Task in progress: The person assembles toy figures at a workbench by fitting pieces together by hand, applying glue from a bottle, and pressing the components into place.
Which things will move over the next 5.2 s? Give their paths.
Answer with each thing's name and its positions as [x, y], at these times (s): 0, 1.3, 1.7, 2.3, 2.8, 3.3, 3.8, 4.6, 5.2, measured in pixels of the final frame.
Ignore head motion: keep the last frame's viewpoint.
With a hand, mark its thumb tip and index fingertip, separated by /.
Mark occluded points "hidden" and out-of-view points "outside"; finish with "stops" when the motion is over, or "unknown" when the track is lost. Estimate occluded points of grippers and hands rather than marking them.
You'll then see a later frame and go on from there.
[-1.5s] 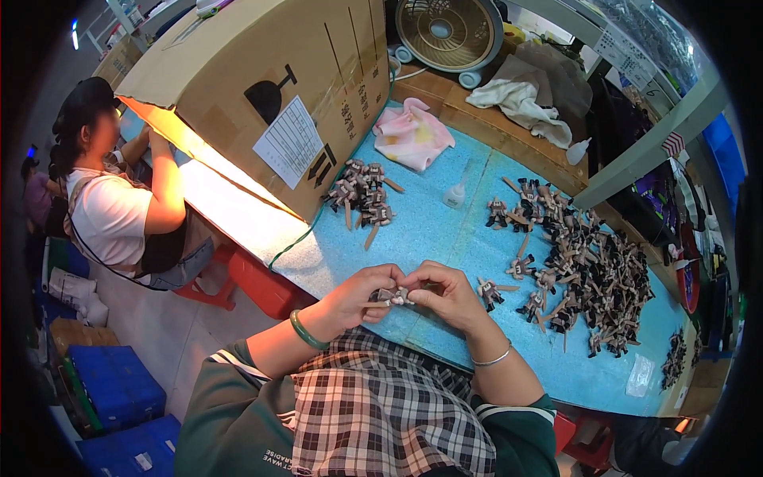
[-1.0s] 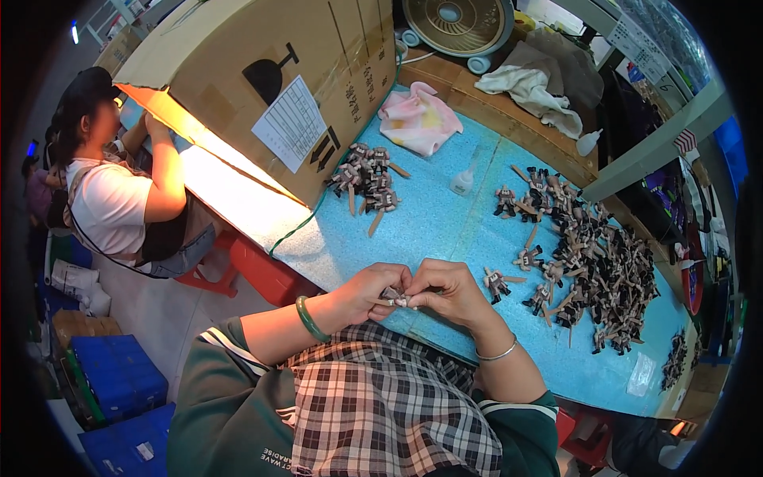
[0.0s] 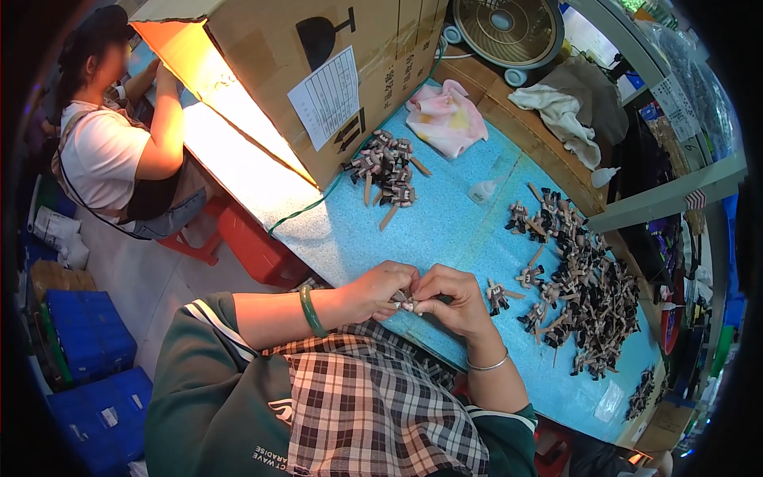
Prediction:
gray toy figure with tan sword: [404, 303] [404, 303] [404, 304] [404, 304] [415, 285] [424, 291] [427, 280] [429, 287] [427, 297]
left hand: [408, 286]/[413, 296] [407, 289]/[412, 298] [406, 288]/[412, 296] [406, 288]/[413, 298] [406, 269]/[413, 270] [409, 290]/[420, 284] [416, 266]/[423, 261] [419, 291]/[427, 277] [420, 304]/[420, 298]

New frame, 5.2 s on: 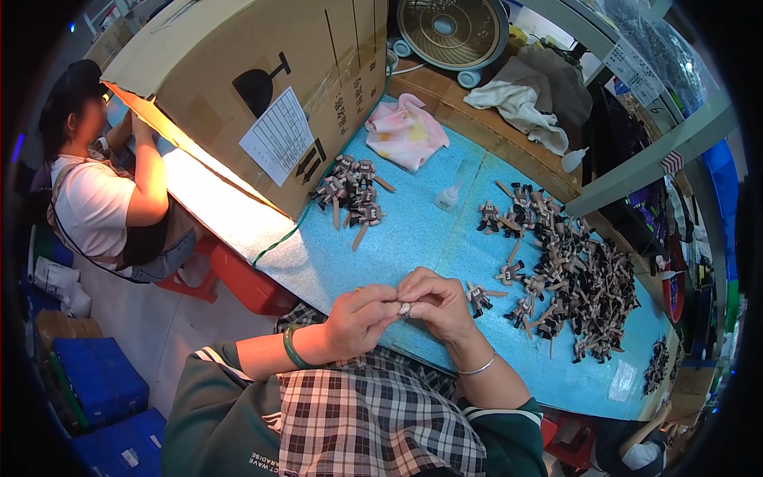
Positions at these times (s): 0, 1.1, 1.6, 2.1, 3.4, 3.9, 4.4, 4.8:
gray toy figure with tan sword: [403, 309] [390, 290] [393, 295] [397, 294] [351, 227] stops
gray toy figure with tan sword: [478, 298] [478, 298] [478, 298] [478, 298] [478, 298] [432, 296] [371, 268] [376, 277]
small white glue bottle: [447, 198] [447, 198] [447, 198] [447, 198] [447, 198] [447, 198] [449, 199] [440, 319]
left hand: [399, 316]/[397, 310] [386, 271]/[400, 280] [386, 277]/[398, 286] [391, 284]/[389, 277] [348, 244]/[349, 222] [423, 308]/[429, 287] [381, 276]/[387, 262] [384, 291]/[388, 270]
right hand: [407, 313]/[404, 301] [416, 284]/[401, 267] [413, 298]/[399, 278] [406, 300]/[395, 278] [480, 278]/[487, 259] [429, 315]/[449, 279] [442, 211]/[454, 188] [428, 319]/[444, 299]

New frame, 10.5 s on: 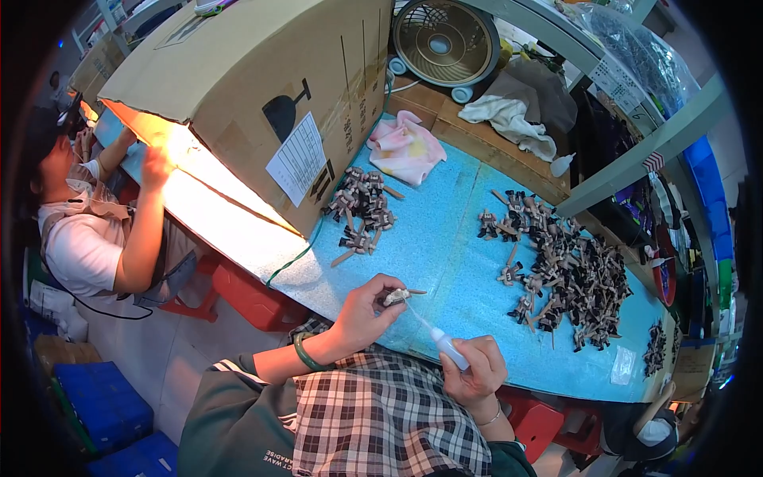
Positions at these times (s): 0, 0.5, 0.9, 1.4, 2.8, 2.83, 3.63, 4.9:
gray toy figure with tan sword: [395, 296] [394, 296] [395, 299] [396, 297] [397, 300] [397, 300] [395, 298] [241, 284]
small white glue bottle: [451, 351] [451, 350] [446, 352] [449, 350] [446, 351] [446, 351] [460, 349] [443, 195]
left hand: [403, 307]/[402, 289] [403, 308]/[401, 289] [405, 312]/[404, 291] [404, 310]/[404, 291] [401, 312]/[405, 293] [401, 312]/[404, 293] [402, 306]/[401, 287] [252, 286]/[240, 274]
right hand: [442, 351]/[455, 343] [443, 351]/[455, 343] [439, 353]/[451, 343] [443, 351]/[455, 342] [438, 352]/[451, 342] [438, 353]/[451, 342] [450, 347]/[462, 337] [330, 275]/[307, 263]

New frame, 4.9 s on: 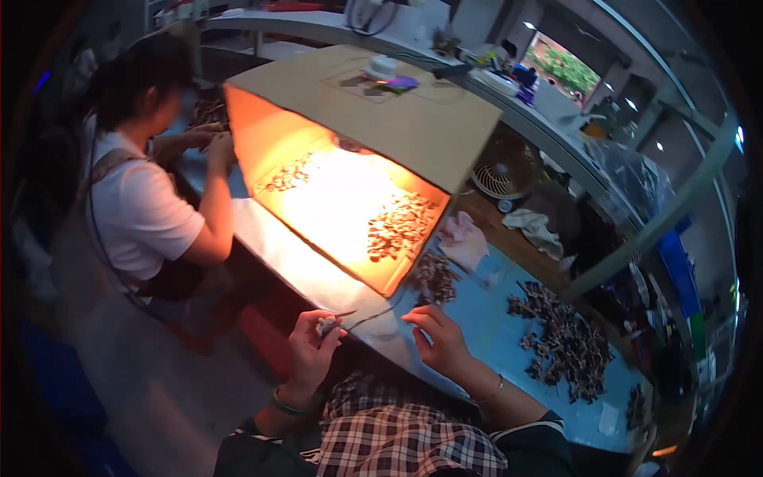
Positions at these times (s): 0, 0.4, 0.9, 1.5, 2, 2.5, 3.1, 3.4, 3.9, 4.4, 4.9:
gray toy figure with tan sword: [327, 326] [299, 341] [296, 352] [307, 352] [332, 353] [395, 355] [444, 360] [450, 360] [450, 363] [451, 363] [459, 350]
small gray toy armor piece: hidden hidden hidden hidden [369, 328] [406, 354] [457, 357] [460, 357] [460, 359] [457, 361] [465, 349]
left hand: [338, 329]/[329, 316] [311, 344]/[302, 332] [306, 353]/[297, 343] [318, 350]/[310, 340] [343, 355]/[336, 345] [399, 357]/[393, 347] [441, 365]/[441, 351] [447, 366]/[450, 351] [446, 368]/[450, 354] [447, 368]/[451, 355] [451, 362]/[457, 342]
right hand: [416, 328]/[405, 315] [343, 251]/[342, 248] [389, 199]/[392, 203] [325, 219]/[326, 223] [370, 324]/[367, 316] [408, 356]/[406, 348] [460, 358]/[467, 356] [464, 368]/[467, 361] [464, 373]/[465, 364] [464, 373]/[464, 366] [472, 363]/[474, 355]

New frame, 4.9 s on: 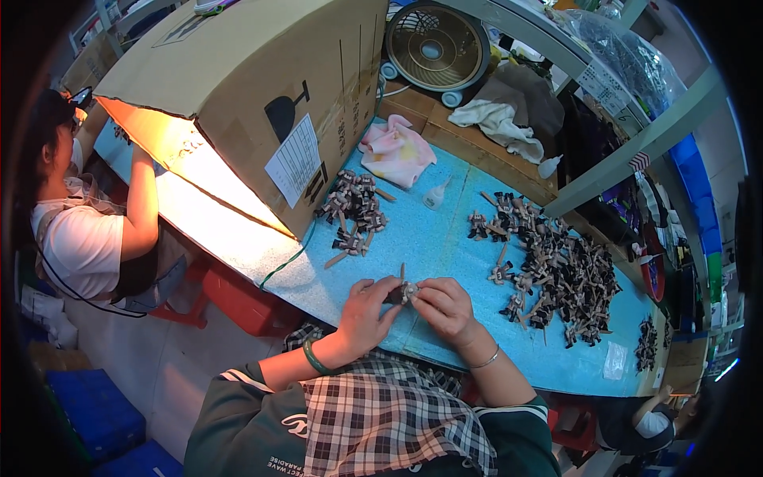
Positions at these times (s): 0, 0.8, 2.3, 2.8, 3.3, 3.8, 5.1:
small gray toy armor piece: [409, 291] [402, 295] [402, 287] [401, 283] [398, 278] [398, 286] [399, 290]
left hand: [397, 308]/[397, 283] [390, 311]/[390, 288] [398, 301]/[396, 282] [391, 297]/[396, 278] [387, 297]/[395, 284] stops
right hand: [420, 309]/[417, 301] [415, 310]/[411, 303] [413, 288]/[412, 279] [412, 294]/[409, 280] [414, 294]/[406, 284] [416, 300]/[406, 278] [412, 300]/[410, 271]

